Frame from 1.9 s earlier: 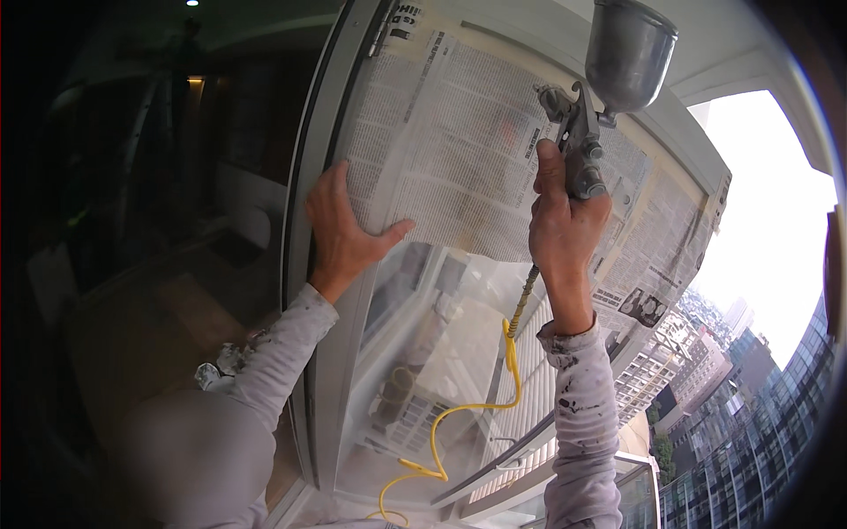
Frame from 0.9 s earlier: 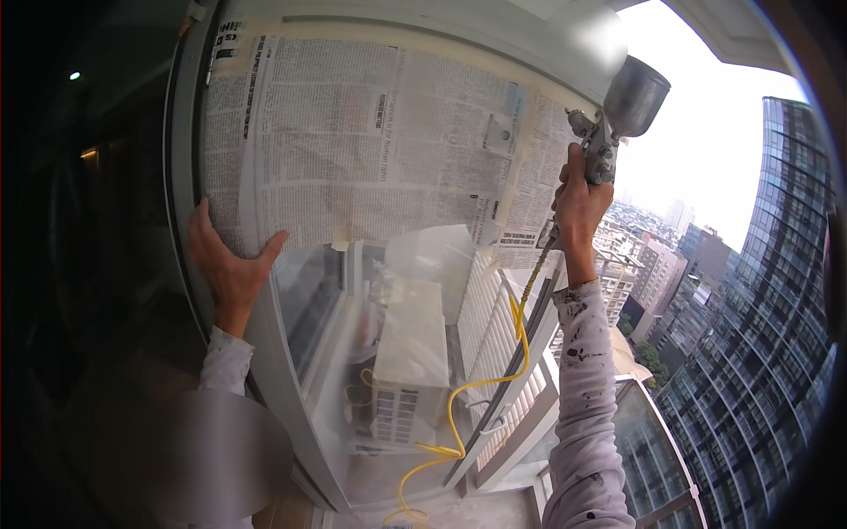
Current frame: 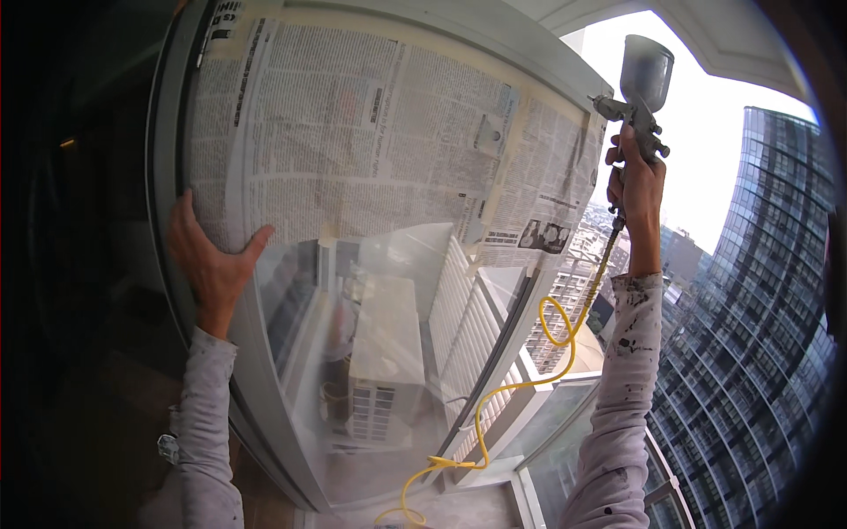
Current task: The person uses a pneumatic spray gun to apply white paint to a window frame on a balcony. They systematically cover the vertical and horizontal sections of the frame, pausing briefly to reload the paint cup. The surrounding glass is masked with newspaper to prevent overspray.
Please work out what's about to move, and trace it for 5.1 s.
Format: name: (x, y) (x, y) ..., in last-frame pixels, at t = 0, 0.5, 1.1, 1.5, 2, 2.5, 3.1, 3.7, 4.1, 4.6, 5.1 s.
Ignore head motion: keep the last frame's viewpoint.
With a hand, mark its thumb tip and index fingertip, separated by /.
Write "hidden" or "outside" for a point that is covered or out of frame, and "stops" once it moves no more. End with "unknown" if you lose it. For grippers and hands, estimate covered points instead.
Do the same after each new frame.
metal spray gun with paint cup: (639, 108) (653, 112) (648, 79) (650, 87) outside outside outside outside (583, 6) outside (593, 37)
yellow coiled air hose: (529, 384) (556, 380) (559, 365) (562, 373) (505, 376) (517, 363) (501, 380) (443, 369) (490, 392) (402, 392) (501, 386)
right hand: (627, 126)/(614, 145) (637, 122)/(635, 145) (636, 91)/(636, 116) (633, 89)/(636, 117) outside/(541, 1) outside/(567, 28) outside/(551, 24) outside (567, 24)/(556, 48) outside (581, 62)/(574, 74)

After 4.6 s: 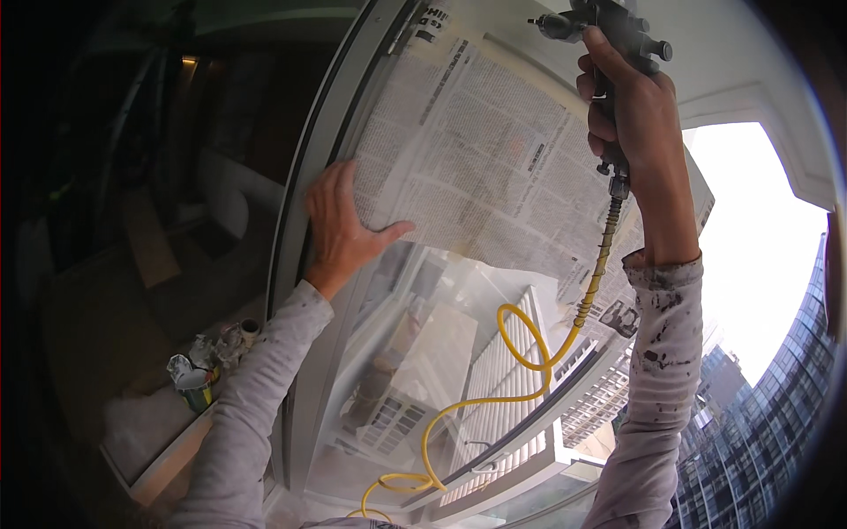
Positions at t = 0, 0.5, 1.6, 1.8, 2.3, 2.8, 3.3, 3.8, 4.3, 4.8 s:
metal spray gun with paint cup: (611, 29) (713, 157) (649, 109) (696, 165) (732, 236) (728, 172) (732, 177) (718, 151) (739, 218) (685, 73)
yellow coiled air hose: (500, 399) (556, 430) (516, 407) (541, 420) (570, 442) (580, 422) (576, 433) (576, 424) (593, 440) (548, 415)
right hand: (589, 32)/(589, 72) (700, 176)/(692, 184) (626, 125)/(619, 160) (676, 182)/(666, 205) (718, 237)/(708, 259) (721, 193)/(710, 210) (715, 193)/(708, 206) (706, 176)/(701, 178) (730, 217)/(722, 240) (671, 81)/(668, 113)

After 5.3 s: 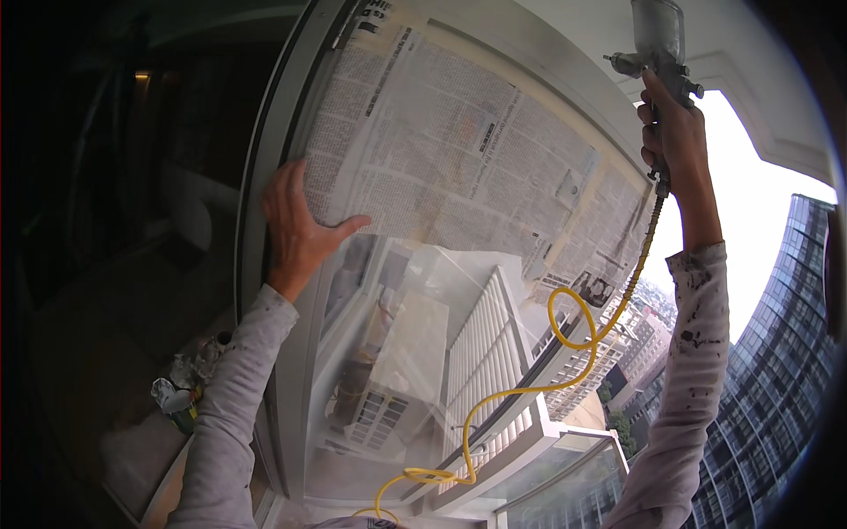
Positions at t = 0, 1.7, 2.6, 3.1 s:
metal spray gun with paint cup: (660, 66) hidden (187, 419) hidden
yellow coiled air hose: (540, 389) hidden outside hidden
left hand: (360, 219)/(305, 159) (380, 222)/(308, 178) (225, 478)/(226, 474) (104, 496)/(103, 488)

